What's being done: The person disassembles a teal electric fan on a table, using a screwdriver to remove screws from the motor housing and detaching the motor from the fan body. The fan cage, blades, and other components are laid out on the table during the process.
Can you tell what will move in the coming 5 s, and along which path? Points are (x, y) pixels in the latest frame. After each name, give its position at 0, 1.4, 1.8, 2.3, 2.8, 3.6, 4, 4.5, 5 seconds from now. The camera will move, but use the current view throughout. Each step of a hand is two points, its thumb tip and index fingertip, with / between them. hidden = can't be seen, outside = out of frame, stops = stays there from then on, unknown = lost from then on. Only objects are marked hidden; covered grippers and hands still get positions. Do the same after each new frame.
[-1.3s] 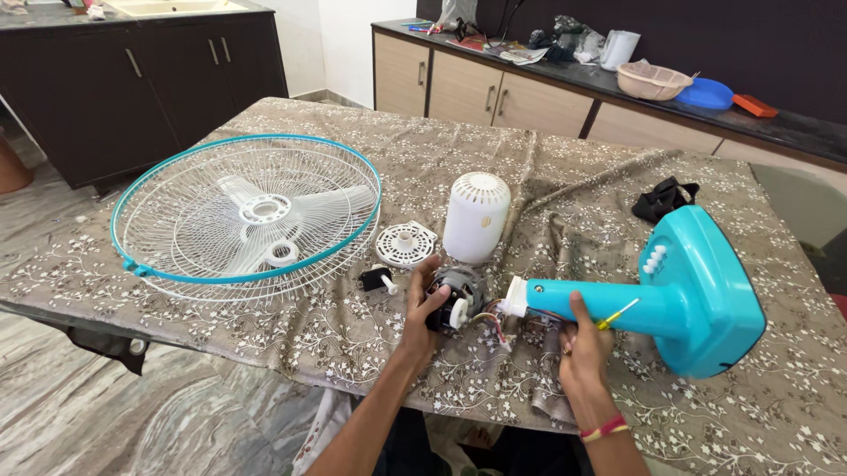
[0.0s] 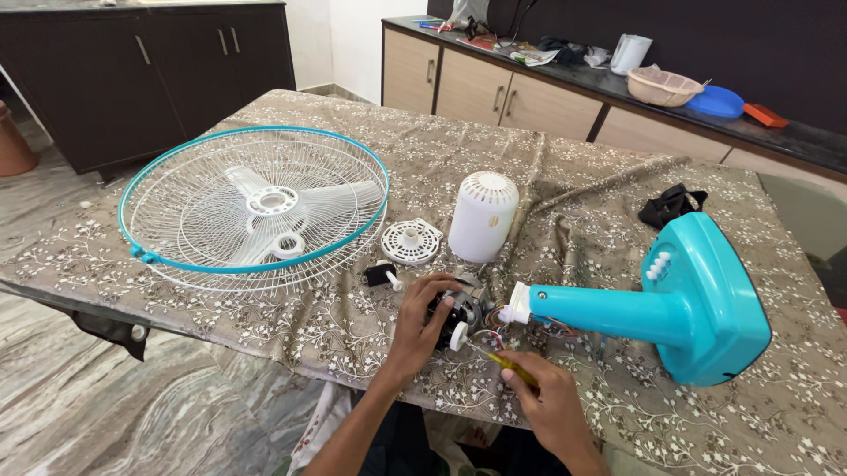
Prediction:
yellow-handled screwdriver: (504, 364) (511, 372) (512, 372) (513, 372) (508, 365) (515, 367) (501, 379) (478, 390) (478, 390)
left hand: (452, 298)/(457, 288) (464, 371)/(468, 335) (467, 370)/(467, 334) (466, 371)/(467, 336) (463, 366)/(468, 334) (469, 369)/(465, 331) stops
right hand: (503, 370)/(500, 353) (515, 375)/(508, 364) (519, 373)/(512, 367) (518, 370)/(512, 367) (515, 371)/(508, 362) (511, 369)/(512, 362) (491, 380)/(489, 364) (477, 360)/(484, 349) (473, 361)/(478, 349)

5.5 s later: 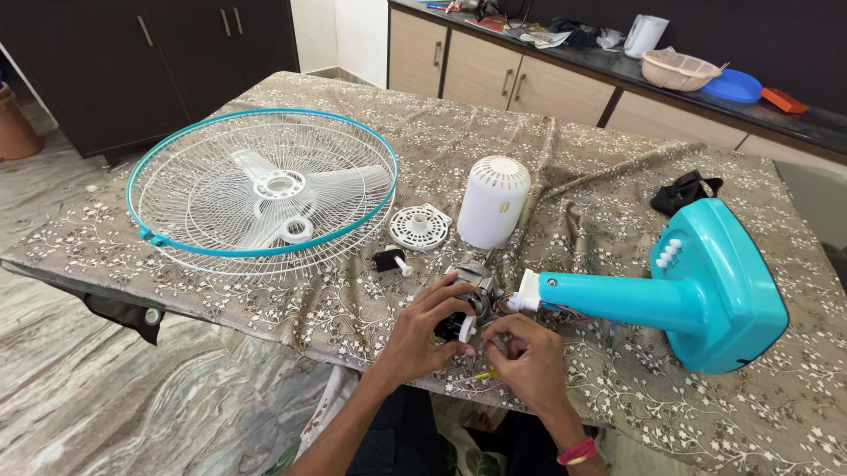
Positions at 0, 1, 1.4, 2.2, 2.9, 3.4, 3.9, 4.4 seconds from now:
yellow-handled screwdriver: (484, 374) (484, 374) (483, 358) (485, 377) (491, 362) (504, 380) (534, 389) (532, 381)
flat brass-coloured link strip: (499, 344) (500, 331) (497, 333) (493, 337) (499, 333) (487, 350) (512, 360) (519, 338)
left hand: (478, 357)/(471, 317) (464, 332)/(475, 324) (441, 315)/(445, 317) (390, 295)/(387, 294) (385, 297)/(385, 292) stops
right hand: (490, 345)/(489, 335) (481, 333)/(492, 323) (483, 319)/(488, 314) (481, 348)/(491, 338) (488, 339)/(513, 349) (489, 361)/(517, 361) (515, 364)/(537, 362) (518, 356)/(524, 344)

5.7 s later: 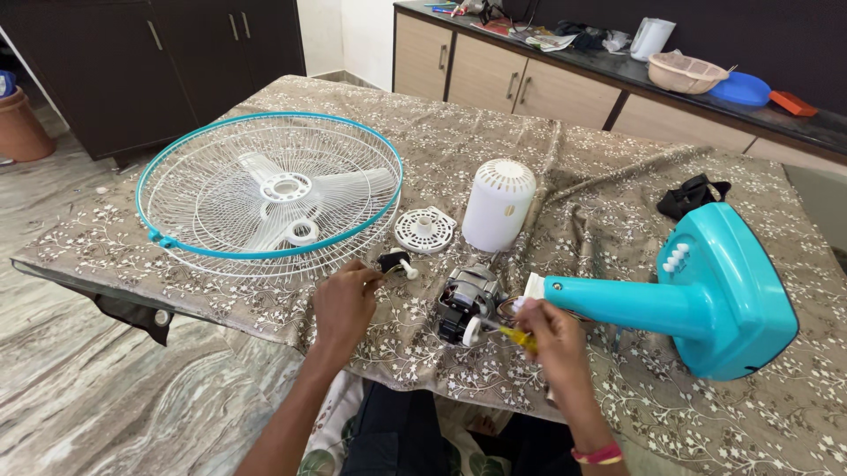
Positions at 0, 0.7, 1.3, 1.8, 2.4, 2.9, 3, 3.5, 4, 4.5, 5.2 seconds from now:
yellow-handled screwdriver: (513, 335) (575, 344) stops
grey metal fan motor: (468, 301) (468, 301) (469, 295) (478, 281) (489, 265) (495, 276) (496, 276) (483, 296) (512, 296) (522, 306) (503, 263)
teal fan base with stand: (693, 300) (693, 300) (694, 297) (704, 293) (707, 271) (708, 270) (709, 269) (689, 277) (706, 276) stops
left hand: (379, 280)/(380, 278) (427, 290)/(422, 288) (492, 304)/(440, 281) (496, 307)/(452, 259) (497, 298)/(482, 221) (503, 305)/(478, 221) (510, 286)/(470, 230) (465, 249)/(468, 271) (486, 333)/(495, 244) (509, 319)/(511, 280) (488, 274)/(485, 298)
right hand: (525, 304)/(515, 317) (559, 341)/(571, 338) (634, 303)/(623, 294) (649, 295)/(637, 287) (664, 269)/(645, 265) (664, 281)/(645, 267) (667, 281)/(648, 266) (651, 288)/(636, 278) (676, 287)/(653, 277) (675, 287)/(654, 278) (660, 282)/(644, 276)

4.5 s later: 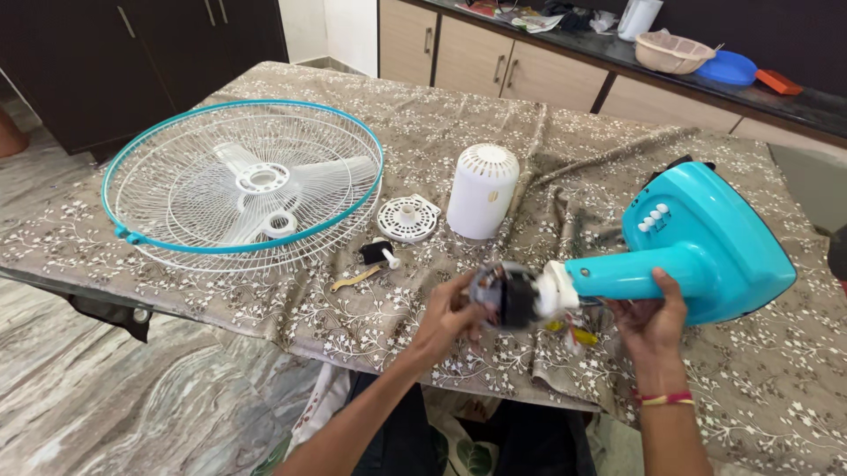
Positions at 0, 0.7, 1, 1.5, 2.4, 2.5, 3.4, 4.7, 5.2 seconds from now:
yellow-handled screwdriver: (572, 332) (572, 332) (572, 332) (572, 332) (572, 332) (572, 332) (572, 332) (556, 332) (584, 297)
grey metal fan motor: (506, 296) (487, 253) (480, 255) (477, 260) (487, 262) (485, 261) (483, 264) (479, 262) (475, 262)
left hand: (493, 309)/(496, 269) (473, 265)/(471, 288) (468, 270)/(466, 285) (464, 291)/(455, 294) (499, 299)/(509, 238) (503, 297)/(510, 240) (503, 287)/(514, 259) (456, 287)/(464, 258) (441, 287)/(450, 255)
right hand: (659, 273)/(639, 265) (644, 268)/(629, 263) (641, 271)/(628, 268) (635, 269)/(625, 263) (630, 272)/(625, 263) (630, 271)/(623, 264) (564, 298)/(574, 303) (551, 335)/(551, 324) (555, 296)/(564, 300)

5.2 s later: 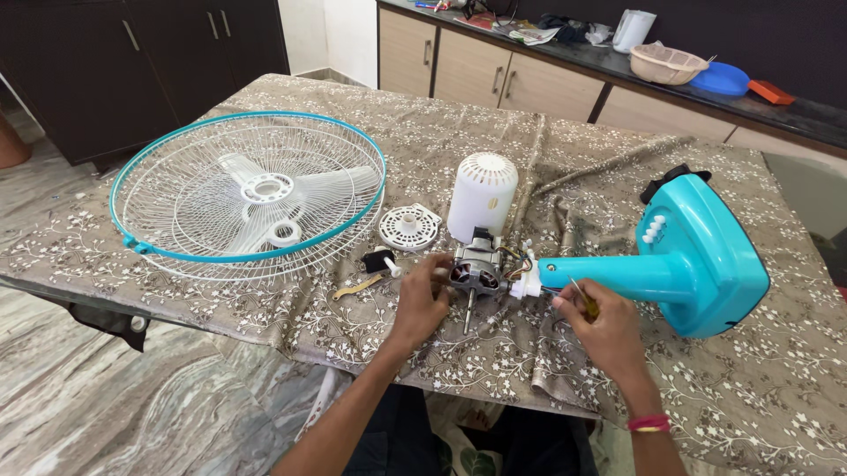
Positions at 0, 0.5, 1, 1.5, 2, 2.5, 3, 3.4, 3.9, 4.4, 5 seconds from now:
yellow-handled screwdriver: (585, 300) (547, 328) (554, 335) stops
grey metal fan motor: (478, 267) (478, 266) (481, 267) (484, 267) (488, 272) (484, 296) (467, 290) (466, 287) (463, 288) (469, 276) (474, 282)
left hand: (444, 292)/(453, 260) (450, 297)/(451, 259) (460, 299)/(475, 233) (503, 293)/(492, 248) (523, 274)/(500, 251) (522, 247)/(479, 269) (489, 244)/(468, 252) (482, 263)/(465, 267) (480, 252)/(451, 266) (493, 274)/(473, 249) (493, 301)/(484, 254)
right hand: (557, 300)/(566, 304) (531, 332)/(531, 318) (534, 308)/(542, 267) (533, 293)/(527, 241) (533, 254)/(536, 245) (542, 248)/(532, 248) (538, 259)/(519, 252) (542, 266)/(522, 248) (560, 246)/(545, 237) (623, 278)/(606, 279) (634, 274)/(628, 293)

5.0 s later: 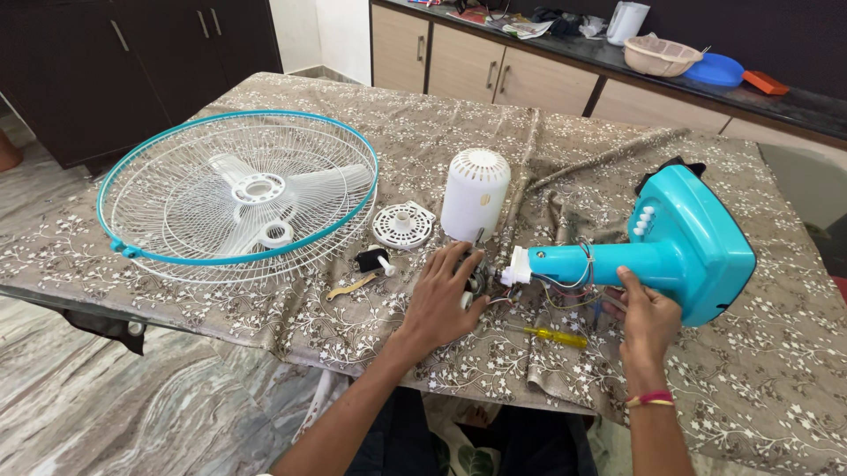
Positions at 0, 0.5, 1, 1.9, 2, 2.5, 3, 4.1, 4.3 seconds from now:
yellow-handled screwdriver: (549, 335) (549, 332) (593, 296) hidden hidden hidden (601, 324) (552, 318) (535, 308)
left hand: (484, 300)/(473, 253) (483, 299)/(484, 266) (499, 307)/(506, 278) (478, 310)/(460, 254) (472, 320)/(450, 256) (476, 322)/(442, 254) (460, 324)/(441, 252) (467, 302)/(448, 259) (461, 289)/(447, 260)
right hand: (625, 269)/(619, 288) (552, 341)/(560, 324) (591, 302)/(593, 290) (644, 290)/(651, 287) (642, 289)/(655, 287) (643, 282)/(649, 284) (611, 292)/(588, 302) (547, 300)/(541, 296) (556, 298)/(555, 301)

